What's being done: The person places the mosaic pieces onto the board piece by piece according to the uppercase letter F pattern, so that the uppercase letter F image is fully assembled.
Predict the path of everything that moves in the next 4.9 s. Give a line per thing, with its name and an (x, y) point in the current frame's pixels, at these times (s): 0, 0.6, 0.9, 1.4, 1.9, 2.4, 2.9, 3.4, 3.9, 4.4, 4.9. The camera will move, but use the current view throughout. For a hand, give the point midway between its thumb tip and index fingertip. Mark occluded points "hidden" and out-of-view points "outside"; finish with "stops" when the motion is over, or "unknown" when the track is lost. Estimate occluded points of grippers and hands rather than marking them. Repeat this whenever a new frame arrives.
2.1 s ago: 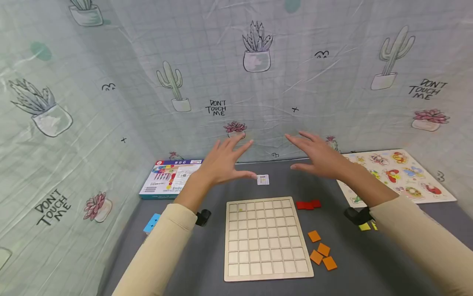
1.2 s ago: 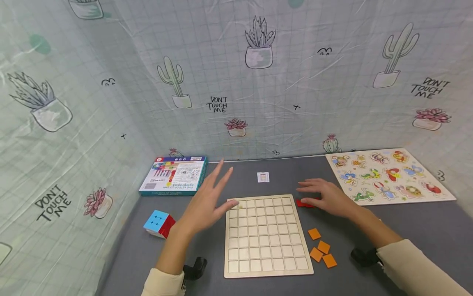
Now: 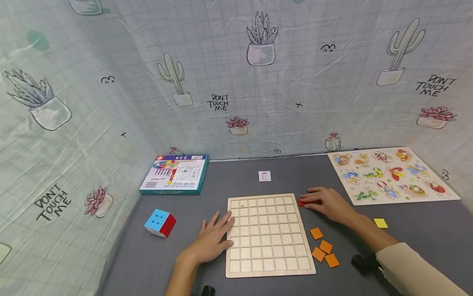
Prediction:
red square tile: (302, 203) (301, 199) (291, 189) (262, 195) (254, 208) stops
right hand: (303, 203) (302, 200) (292, 192) (262, 198) (253, 211) (251, 212) (252, 212) (253, 213) (287, 186) (309, 201) (311, 205)

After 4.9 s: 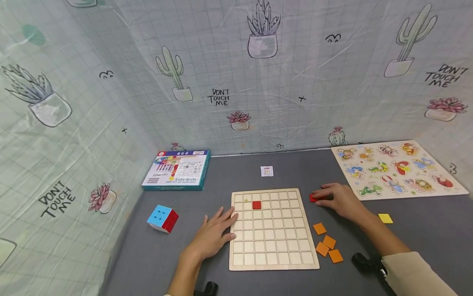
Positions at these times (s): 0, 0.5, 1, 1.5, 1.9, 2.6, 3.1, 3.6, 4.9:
red square tile: (313, 198) (312, 197) (293, 187) (270, 195) (265, 199) (264, 204) stops
right hand: (314, 200) (313, 200) (294, 191) (271, 197) (266, 202) (263, 207) (264, 207) (264, 207) (270, 201)

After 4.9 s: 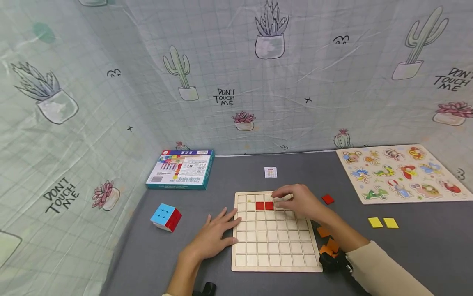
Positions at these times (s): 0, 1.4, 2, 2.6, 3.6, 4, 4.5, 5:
red square tile: (328, 199) (328, 201) (323, 199) (307, 199) (279, 203) stops
right hand: (274, 202) (327, 204) (322, 200) (307, 201) (278, 205) stops

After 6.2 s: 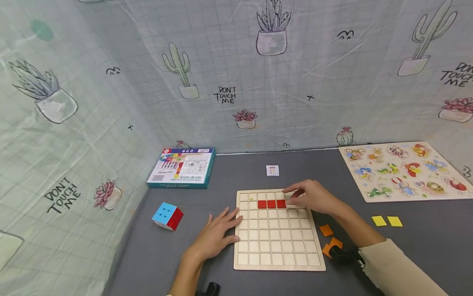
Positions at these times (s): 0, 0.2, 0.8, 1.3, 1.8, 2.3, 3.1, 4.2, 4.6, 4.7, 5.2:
orange square tile: (326, 230) (326, 230) (326, 230) (326, 232) (327, 232) (327, 228) (298, 217) (262, 214) stops
right hand: (285, 199) (295, 194) (323, 227) (323, 236) (324, 239) (324, 232) (298, 220) (260, 216) stops

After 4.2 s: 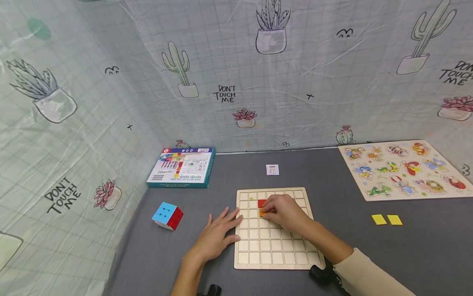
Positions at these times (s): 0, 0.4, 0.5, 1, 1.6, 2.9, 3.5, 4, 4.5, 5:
orange square tile: hidden hidden hidden hidden hidden (338, 246) (338, 244) (326, 224) (290, 223) (264, 222)
right hand: (261, 215) (261, 217) (261, 217) (261, 217) (270, 214) (337, 250) (337, 248) (323, 229) (289, 225) (264, 225)

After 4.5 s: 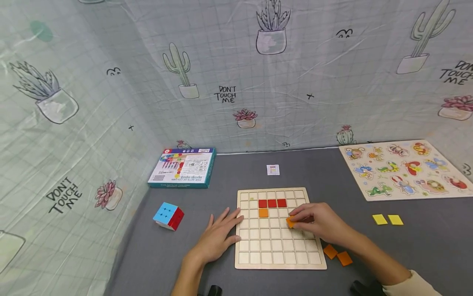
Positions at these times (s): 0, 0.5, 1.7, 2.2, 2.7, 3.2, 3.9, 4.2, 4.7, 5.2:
orange square tile: (290, 223) (265, 222) stops
orange square tile: (330, 252) (330, 252) (330, 252) (330, 252) (330, 252) (330, 252) (330, 251) (330, 250) (324, 233) (304, 229)
right hand: (290, 225) (265, 225) (263, 226) (264, 227) (296, 216) (325, 244) (329, 255) (329, 254) (322, 239) (302, 235)

